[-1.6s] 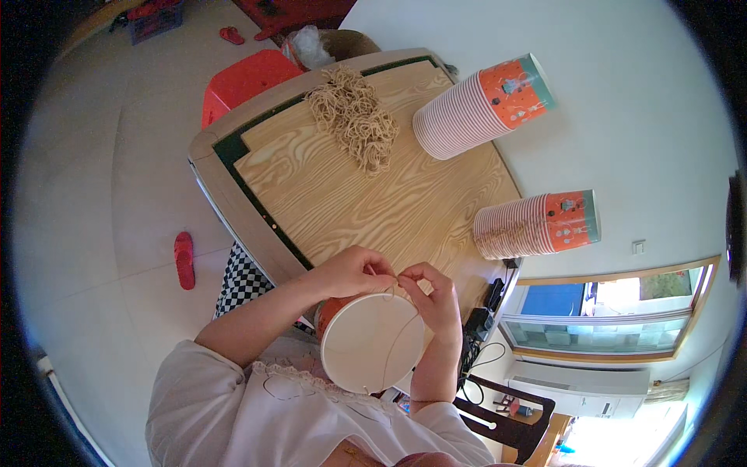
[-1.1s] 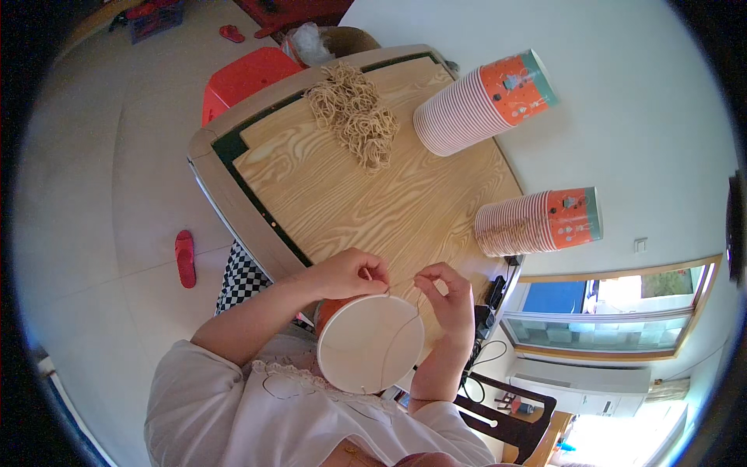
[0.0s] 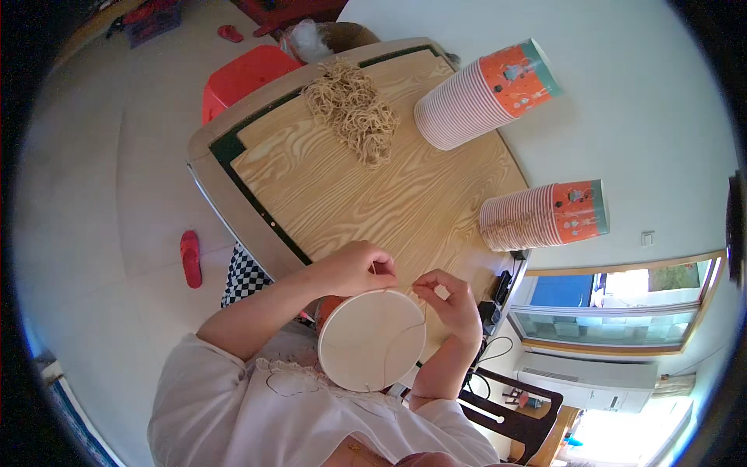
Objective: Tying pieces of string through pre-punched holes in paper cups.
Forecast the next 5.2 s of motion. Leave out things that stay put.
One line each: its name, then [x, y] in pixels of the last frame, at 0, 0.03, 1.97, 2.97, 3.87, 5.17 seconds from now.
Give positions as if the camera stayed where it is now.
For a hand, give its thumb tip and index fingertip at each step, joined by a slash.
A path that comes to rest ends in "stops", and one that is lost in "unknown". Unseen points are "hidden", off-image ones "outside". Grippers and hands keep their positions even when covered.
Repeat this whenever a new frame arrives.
orange and teal paper cup: [370, 339] [370, 338] [434, 234] [628, 218] [591, 214] [591, 214]
piece of tan twine: [406, 329] [406, 329] [425, 246] hidden hidden hidden
left hand: [395, 286]/[391, 279] [393, 284]/[390, 278] [376, 259]/[388, 214] [601, 190]/[612, 179] [544, 201]/[547, 191] [388, 248]/[390, 243]
right hand: [418, 291]/[417, 285] [418, 291]/[418, 285] [459, 246]/[452, 221] [610, 238]/[630, 240] [592, 247]/[606, 242] [541, 90]/[550, 85]

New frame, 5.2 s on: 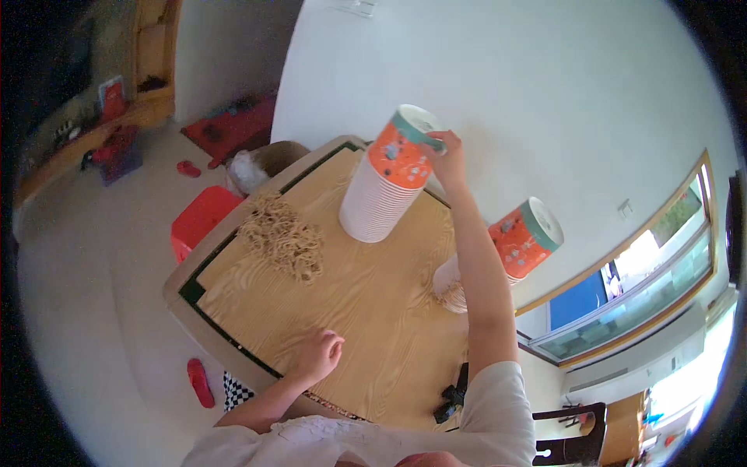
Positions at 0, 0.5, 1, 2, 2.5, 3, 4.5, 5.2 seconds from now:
orange and teal paper cup: [406, 148] [416, 131] [400, 280] [348, 356] [337, 348] [340, 360] stops
piece of tan twine: hidden hidden hidden hidden [267, 322] [314, 431] [318, 407] [322, 410]
left hand: [340, 347]/[339, 343] [345, 348]/[344, 344] [313, 324]/[307, 304] [275, 266]/[270, 265] [267, 362]/[262, 362] [313, 406]/[319, 407] [343, 363]/[341, 360] [345, 359]/[341, 357]
right hand: [424, 145]/[430, 134] [453, 121]/[456, 116] [465, 284]/[464, 280] [377, 319]/[377, 319] [375, 316]/[375, 315] [420, 321]/[419, 313] [368, 366]/[375, 356] [365, 365]/[368, 362]

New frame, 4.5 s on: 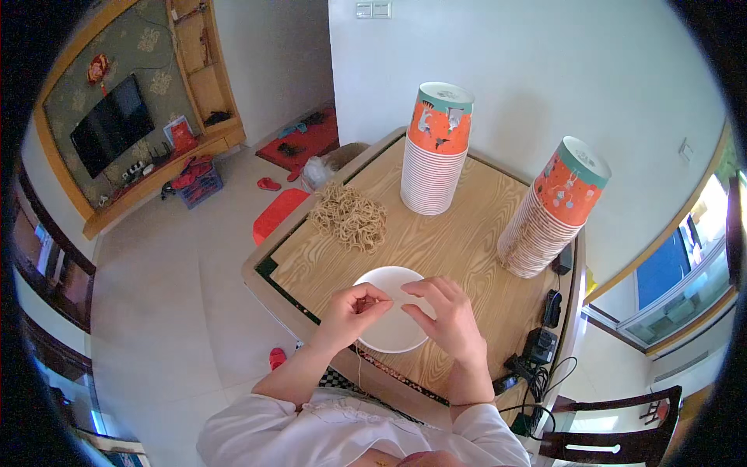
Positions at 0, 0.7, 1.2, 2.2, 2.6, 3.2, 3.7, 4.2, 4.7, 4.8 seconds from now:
orange and teal paper cup: [392, 309] [392, 309] [391, 309] [384, 302] [416, 336] [405, 352] [409, 357] stops
piece of tan twine: [360, 348] [362, 350] [352, 347] [342, 342] [343, 332] [402, 299] [400, 307] [391, 310] [403, 305] [404, 305]
left hand: [388, 305]/[387, 303] [392, 304]/[390, 303] [424, 297]/[421, 292] [421, 284]/[420, 277] [408, 296]/[402, 289] [409, 295]/[407, 300] [411, 301]/[411, 304] [387, 312]/[387, 313] [401, 309]/[403, 308] [402, 310]/[404, 309]
right hand: [408, 305]/[412, 293] [406, 305]/[409, 302] [443, 289]/[441, 285] [433, 286]/[431, 285] [433, 280]/[434, 276] [418, 293]/[418, 284] [412, 293]/[418, 292] [413, 296]/[417, 290] [412, 300]/[413, 296] [412, 300]/[414, 295]

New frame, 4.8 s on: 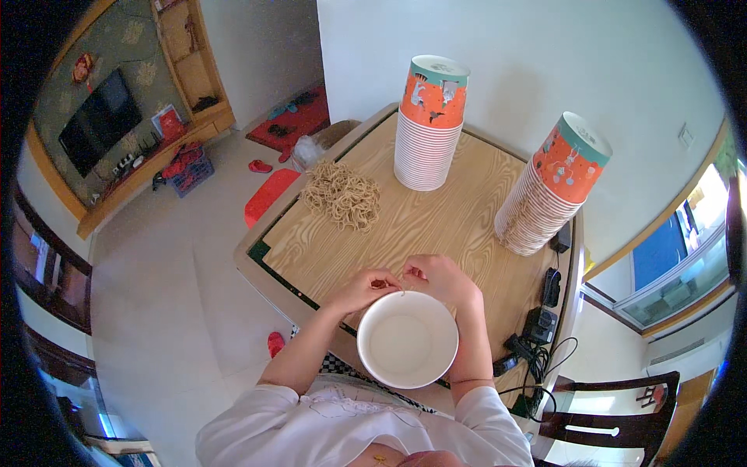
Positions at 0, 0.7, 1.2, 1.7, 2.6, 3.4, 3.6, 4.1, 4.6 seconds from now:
piece of tan twine: [400, 285] [402, 279] [405, 280] [407, 284] [396, 284] [395, 283] [396, 283] [384, 281] [379, 286]
left hand: [398, 290]/[400, 289] [401, 279]/[404, 272] [403, 284]/[405, 280] [405, 288]/[407, 284] [391, 274]/[393, 279] [389, 279]/[393, 279] [392, 281]/[396, 279] [381, 273]/[381, 271] [376, 269]/[376, 267]
right hand: [408, 280]/[410, 275] [405, 284]/[396, 273] [402, 270]/[394, 272] [404, 273]/[397, 273] [404, 277]/[406, 271] [401, 280]/[400, 269] [401, 280]/[397, 270] [400, 278]/[397, 270] [394, 285]/[393, 282]

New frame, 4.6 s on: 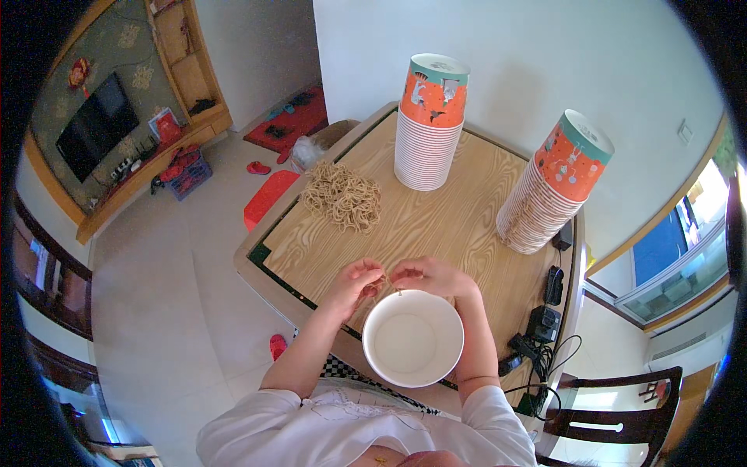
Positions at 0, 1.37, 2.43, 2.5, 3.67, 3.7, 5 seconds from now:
orange and teal paper cup: [413, 337] [411, 337] [412, 336] [412, 335] [414, 337] [413, 337] [412, 315]
piece of tan twine: [383, 288] [392, 287] [390, 285] [391, 285] [391, 287] [391, 287] [360, 253]
left hand: [379, 271]/[379, 269] [388, 284]/[389, 280] [386, 278]/[388, 274] [384, 275]/[386, 272] [391, 275]/[394, 272] [391, 276]/[394, 272] [340, 244]/[347, 239]
right hand: [397, 287]/[396, 284] [401, 285]/[401, 280] [399, 282]/[399, 277] [401, 280]/[399, 276] [402, 279]/[395, 273] [402, 280]/[396, 275] [429, 280]/[422, 282]

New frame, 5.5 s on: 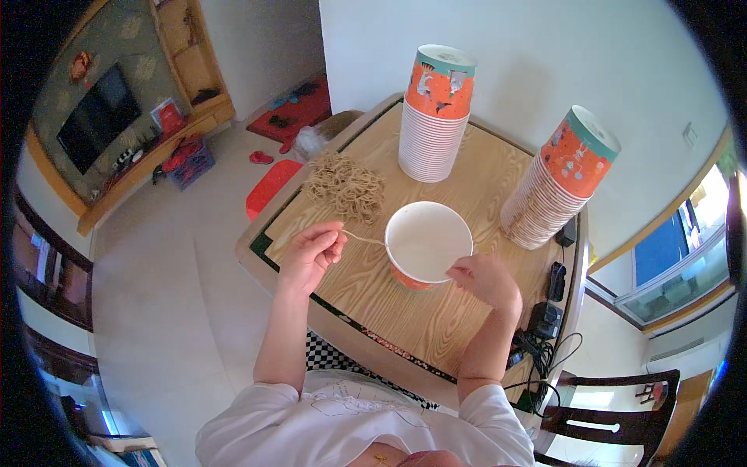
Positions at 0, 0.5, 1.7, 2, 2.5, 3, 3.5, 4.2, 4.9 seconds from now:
orange and teal paper cup: [428, 245] [372, 277] [376, 301] [376, 301] [376, 301] [376, 301] [376, 301] [373, 299] [368, 305]
piece of tan twine: [365, 239] [359, 279] [379, 306] [376, 304] [359, 305] [366, 295] [368, 303] [364, 306] [375, 302]
left hand: [328, 234]/[338, 225] [349, 251]/[363, 231] [396, 287]/[393, 238] [390, 281]/[390, 249] [387, 273]/[386, 270] [386, 268]/[385, 265] [387, 269]/[387, 268] [380, 264]/[375, 262] [376, 267]/[370, 263]
right hand: [456, 273]/[455, 270] [392, 325]/[383, 313] [401, 279]/[394, 267] [405, 275]/[402, 268] [403, 273]/[400, 265] [408, 269]/[409, 259] [404, 272]/[405, 264] [407, 264]/[411, 259] [402, 275]/[404, 270]

